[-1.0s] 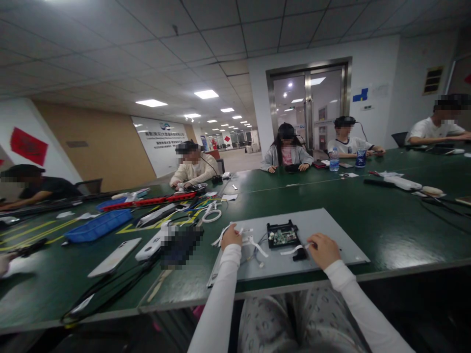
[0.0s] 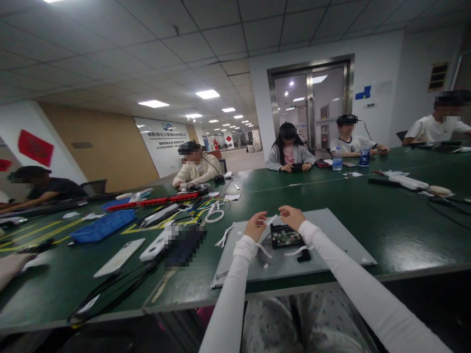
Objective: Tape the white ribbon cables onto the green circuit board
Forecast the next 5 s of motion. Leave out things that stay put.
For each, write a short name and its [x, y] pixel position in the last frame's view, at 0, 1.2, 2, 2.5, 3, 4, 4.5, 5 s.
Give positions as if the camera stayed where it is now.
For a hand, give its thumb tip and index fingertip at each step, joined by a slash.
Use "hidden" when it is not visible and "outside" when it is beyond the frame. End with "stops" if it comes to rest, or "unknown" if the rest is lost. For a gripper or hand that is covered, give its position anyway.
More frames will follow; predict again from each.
white tape strip: [270, 219] [277, 226] stops
left hand: [266, 225]/[267, 214] [265, 233]/[269, 232] [265, 234]/[270, 232] [265, 235]/[271, 232] [265, 236]/[271, 234] [264, 237]/[271, 234] [264, 235]/[269, 230] [262, 236]/[269, 234]
right hand: [282, 219]/[279, 212] [287, 221]/[284, 221] [286, 226]/[282, 224] [285, 229]/[281, 225] [283, 230]/[280, 226] [282, 232]/[279, 228] [282, 230]/[279, 226] [291, 220]/[285, 217]

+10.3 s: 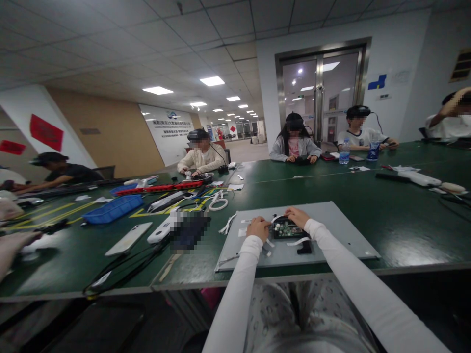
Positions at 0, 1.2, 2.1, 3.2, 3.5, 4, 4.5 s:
left hand: [266, 227]/[272, 224] [265, 227]/[270, 226] [264, 226]/[269, 226] [264, 240]/[266, 237] [267, 243]/[269, 245] [269, 244]/[270, 247] [292, 253]/[295, 246]
right hand: [290, 216]/[285, 214] [290, 216]/[287, 213] [290, 218]/[284, 214] [290, 218]/[285, 214] [290, 219]/[285, 214] [290, 218]/[285, 214] [318, 233]/[306, 224]

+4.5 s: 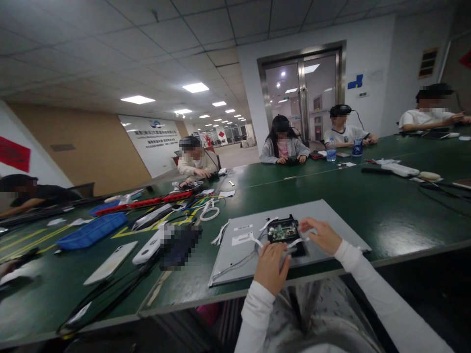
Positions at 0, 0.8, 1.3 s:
left hand: [287, 259]/[290, 251] [285, 258]/[288, 255] [249, 259]/[251, 250]
right hand: [312, 235]/[300, 227] [320, 251]/[309, 243] [321, 266]/[304, 234]

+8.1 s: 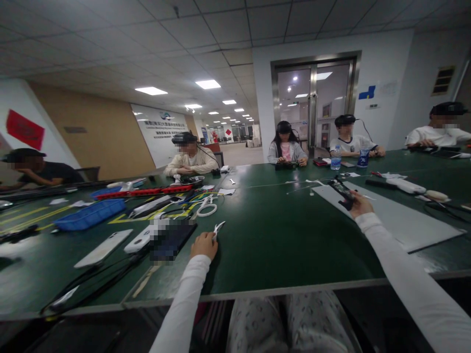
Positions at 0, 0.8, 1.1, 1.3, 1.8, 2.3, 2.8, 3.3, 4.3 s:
green circuit board in black frame: [341, 189] [280, 222] [285, 221] [285, 221] [285, 223] [285, 223] [286, 222] [286, 223] [279, 230]
white tape strip: [315, 182] [257, 236] [260, 234] [260, 236] [259, 236] [254, 234] [231, 231] stops
left hand: [215, 240]/[216, 234] [241, 229]/[243, 226] [248, 237]/[250, 233] [250, 242]/[251, 235] [247, 243]/[250, 235] [243, 239]/[245, 232] [224, 241]/[225, 234] [222, 243]/[224, 238] [264, 236]/[257, 222]
right hand: [351, 197]/[352, 193] [290, 216]/[286, 212] [293, 216]/[290, 211] [293, 216]/[290, 212] [293, 216]/[290, 213] [294, 216]/[291, 213] [296, 216]/[293, 213] [295, 217]/[292, 214] [292, 223]/[291, 215]

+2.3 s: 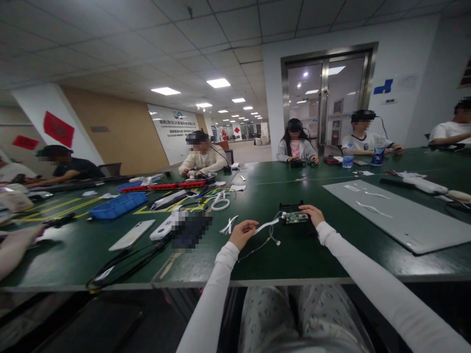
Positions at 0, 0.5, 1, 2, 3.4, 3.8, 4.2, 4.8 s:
green circuit board in black frame: [296, 217] [297, 216] [297, 217] [290, 224] [292, 222] [291, 224] [284, 210] [276, 205]
large gray metal panel: [391, 211] [391, 211] [391, 211] [391, 211] hidden hidden [375, 207] [342, 224]
white tape strip: [266, 226] [244, 223] stops
white tape strip: [373, 209] [373, 209] [373, 209] [373, 209] [373, 209] [373, 209] [359, 205] [330, 225]
left hand: [256, 230]/[258, 224] [238, 231]/[239, 225] [236, 233]/[238, 228] [276, 228]/[269, 215] [287, 233]/[282, 218] [287, 234]/[280, 221] [281, 219]/[275, 213] [273, 219]/[268, 212]

